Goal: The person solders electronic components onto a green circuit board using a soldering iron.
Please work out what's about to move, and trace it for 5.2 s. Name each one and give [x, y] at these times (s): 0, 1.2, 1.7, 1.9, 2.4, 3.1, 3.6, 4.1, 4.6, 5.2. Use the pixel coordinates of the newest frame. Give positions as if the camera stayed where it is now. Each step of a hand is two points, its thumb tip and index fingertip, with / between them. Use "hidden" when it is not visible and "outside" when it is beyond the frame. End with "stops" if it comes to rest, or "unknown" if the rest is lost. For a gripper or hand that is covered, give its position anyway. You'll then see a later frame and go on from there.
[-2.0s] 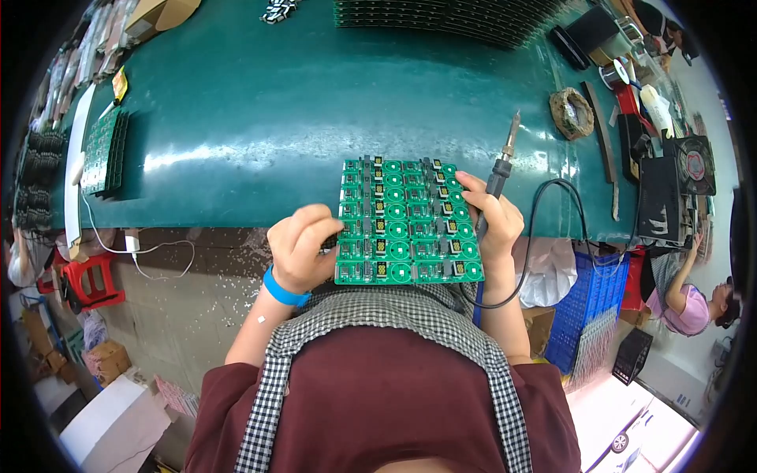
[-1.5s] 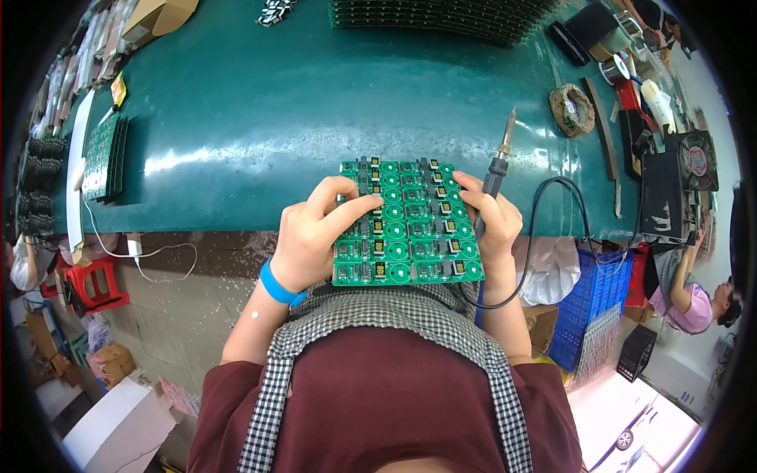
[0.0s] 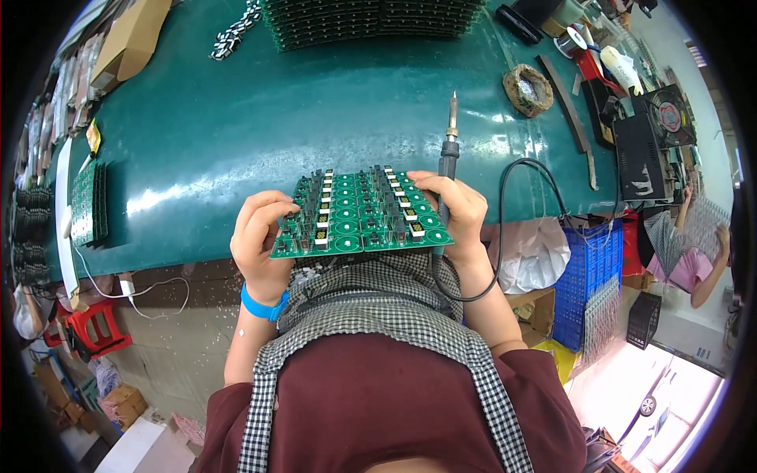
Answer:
green circuit board panel: [360, 213] [375, 165] stops
soldering iron: [448, 160] [649, 371] [460, 161] [459, 168] [440, 160] [438, 165] [443, 175] [439, 178] [443, 192] [446, 208]
thin solder wire: hidden hidden [370, 130] [383, 132] [387, 132] [394, 135] [388, 148] [394, 147] [395, 161] [395, 176]
left hand: [292, 216]/[291, 203] [157, 205]/[164, 198] [355, 132]/[356, 121] [371, 138]/[371, 130] [378, 135]/[376, 130] [382, 141]/[382, 136] [379, 154]/[379, 144] [385, 157]/[387, 148] [384, 168]/[388, 159] [387, 182]/[390, 171]
right hand: [422, 191]/[422, 180] [658, 334]/[658, 286] [470, 174]/[467, 162] [466, 174]/[466, 161] [450, 165]/[451, 154] [443, 170]/[445, 159] [454, 180]/[452, 168] [445, 187]/[444, 173] [454, 200]/[450, 187] [457, 216]/[454, 204]

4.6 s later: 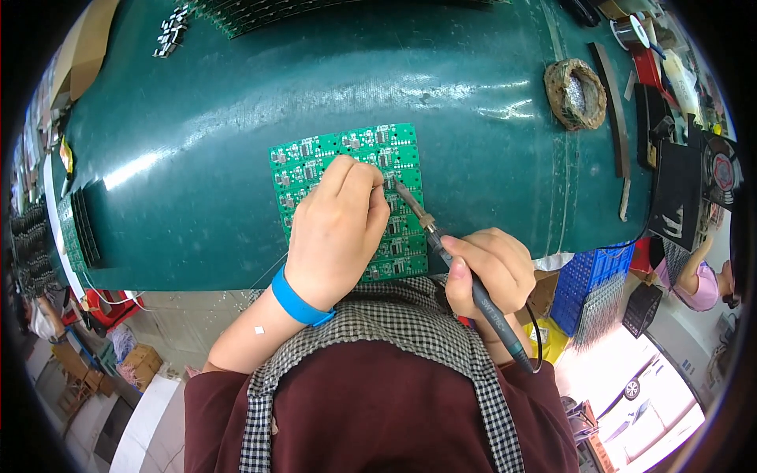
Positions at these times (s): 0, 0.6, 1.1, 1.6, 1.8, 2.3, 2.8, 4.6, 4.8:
soldering iron: [439, 242] [440, 261] [446, 279] [441, 290] [446, 297] [439, 302] [443, 310] [461, 241] [417, 209]
thin solder wire: [386, 183] [384, 204] [382, 224] [396, 233] [380, 243] [396, 249] [393, 256] hidden [296, 181]
left hand: [372, 191]/[375, 183] [375, 208]/[377, 201] [376, 221]/[379, 217] [380, 234]/[383, 229] [378, 245]/[377, 239] [386, 247]/[386, 245] [384, 257]/[386, 256] [72, 159]/[66, 146] [302, 178]/[296, 171]
right hand: [451, 252]/[448, 239] [452, 271]/[450, 259] [455, 287]/[455, 276] [451, 298]/[449, 288] [457, 308]/[455, 297] [448, 313]/[445, 303] [453, 320]/[450, 309] [454, 273]/[479, 247] [425, 229]/[435, 208]

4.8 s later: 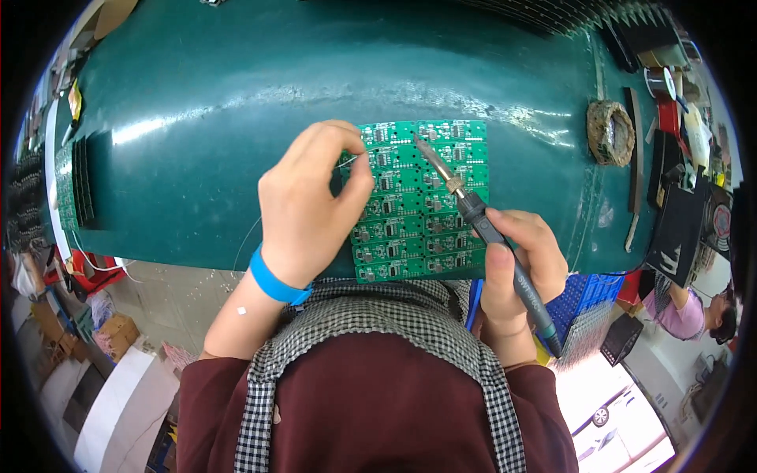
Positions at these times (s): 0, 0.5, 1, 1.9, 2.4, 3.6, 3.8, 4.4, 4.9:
soldering iron: [473, 210] [442, 188] [440, 195] [450, 212] [443, 221] [441, 240] [438, 246] [446, 260] [440, 261]
thin solder wire: [350, 161] [350, 149] [358, 151] [366, 162] [375, 167] [381, 184] [387, 184] [365, 215] [372, 211]
left hand: [356, 159]/[354, 150] [353, 148]/[349, 141] [356, 150]/[354, 145] [360, 166]/[357, 159] [365, 182]/[362, 174] [368, 194]/[369, 183] [365, 195]/[370, 184] [365, 215]/[364, 212] [369, 216]/[367, 210]
right hand: [477, 231]/[491, 212] [457, 204]/[463, 191] [453, 210]/[459, 197] [463, 228]/[472, 215] [454, 237]/[461, 222] [452, 255]/[456, 243] [448, 264]/[453, 250] [459, 274]/[464, 264] [452, 275]/[456, 265]

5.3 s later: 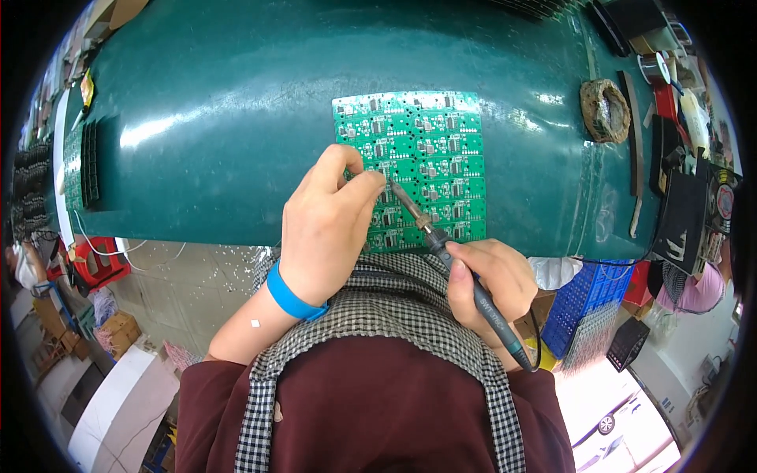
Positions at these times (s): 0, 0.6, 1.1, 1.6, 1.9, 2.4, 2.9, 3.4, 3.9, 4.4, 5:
green circuit board panel: [412, 169] [412, 169] [412, 169] [412, 169] [412, 169] [412, 169] [412, 169] [412, 169] [412, 169] [412, 169] [126, 209]
soldering iron: [438, 242] [439, 252] [449, 271] [439, 276] [447, 284] [439, 289] [516, 268] [451, 295] [439, 291] [531, 245] [607, 234]
thin solder wire: [387, 181] [375, 204] [373, 221] [390, 218] [373, 232] [388, 233] [337, 220] [346, 234] [373, 235] [329, 215] hidden
left hand: [373, 190]/[372, 186] [371, 208]/[373, 198] [370, 224]/[370, 217] [378, 220]/[382, 213] [370, 233]/[370, 226] [376, 237]/[382, 231] [340, 225]/[335, 214] [351, 237]/[348, 233] [373, 237]/[374, 235] [337, 223]/[330, 208] [126, 217]/[123, 197]
right hand: [451, 256]/[453, 246] [453, 266]/[455, 256] [464, 286]/[467, 274] [453, 289]/[454, 279] [463, 301]/[464, 290] [452, 302]/[453, 293] [513, 295]/[530, 268] [465, 317]/[468, 301] [455, 309]/[458, 297] [501, 288]/[534, 237] [610, 228]/[600, 203]

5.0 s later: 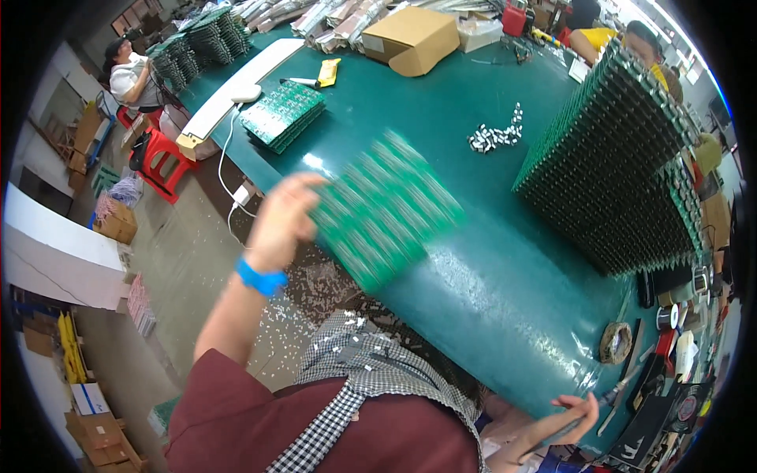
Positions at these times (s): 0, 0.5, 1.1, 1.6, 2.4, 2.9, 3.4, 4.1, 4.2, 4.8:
green circuit board panel: [384, 213] [284, 105] stops
green circuit board panel: [684, 207] [684, 207] [668, 194] [671, 300] [490, 335] [487, 334] [497, 348] [496, 346] [490, 350] [467, 355]
soldering iron: [588, 412] [681, 381] [704, 273] hidden [572, 366] [554, 370] [563, 377] [561, 376] [557, 379] [520, 398]
left hand: [314, 196]/[323, 183] [241, 105]/[249, 100] [191, 132]/[196, 123] [374, 195]/[379, 159] [441, 316]/[462, 310] [442, 311]/[464, 304] [445, 329]/[473, 327] [441, 326]/[470, 323] [435, 329]/[464, 327] [453, 305]/[463, 297]
right hand: [592, 406]/[590, 394] [686, 356]/[691, 351] [693, 235]/[700, 236] [708, 356]/[715, 352] [529, 369]/[550, 356] [522, 372]/[528, 369] [532, 378]/[536, 374] [528, 378]/[534, 374] [525, 379]/[530, 377] [489, 395]/[497, 398]

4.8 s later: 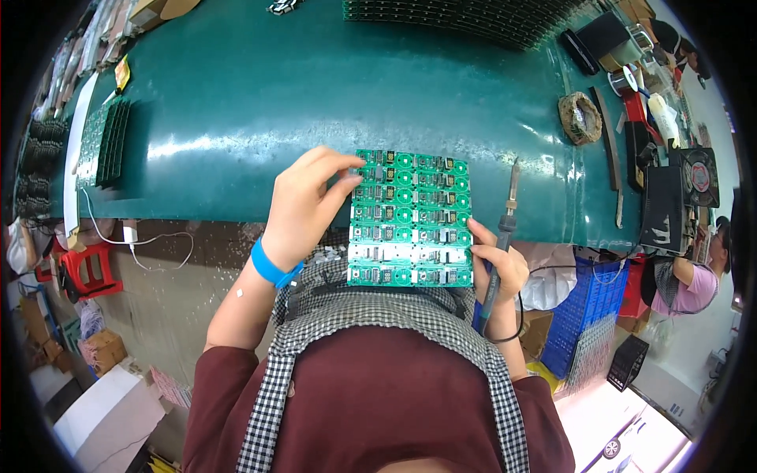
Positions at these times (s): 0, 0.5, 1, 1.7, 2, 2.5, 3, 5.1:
green circuit board panel: [410, 219] [411, 220] [409, 219] [412, 219] [410, 220] [409, 219] [411, 219] [417, 198]
soldering iron: [505, 232] [502, 233] [503, 231] [510, 229] [507, 230] [508, 229] [513, 227] [519, 166]
thin solder wire: hidden hidden [347, 161] [348, 215] [344, 217] [337, 221] [331, 225] hidden
left hand: [351, 177]/[355, 162] [385, 176]/[380, 170] [351, 169]/[352, 155] [339, 214]/[354, 201] [377, 210]/[380, 190] [381, 217]/[383, 204] [334, 235]/[346, 214] [336, 198]/[341, 176]
right hand: [468, 246]/[478, 246] [467, 248]/[475, 246] [466, 246]/[475, 245] [473, 240]/[481, 243] [472, 242]/[479, 244] [469, 242]/[477, 244] [472, 240]/[481, 243] [478, 208]/[492, 180]

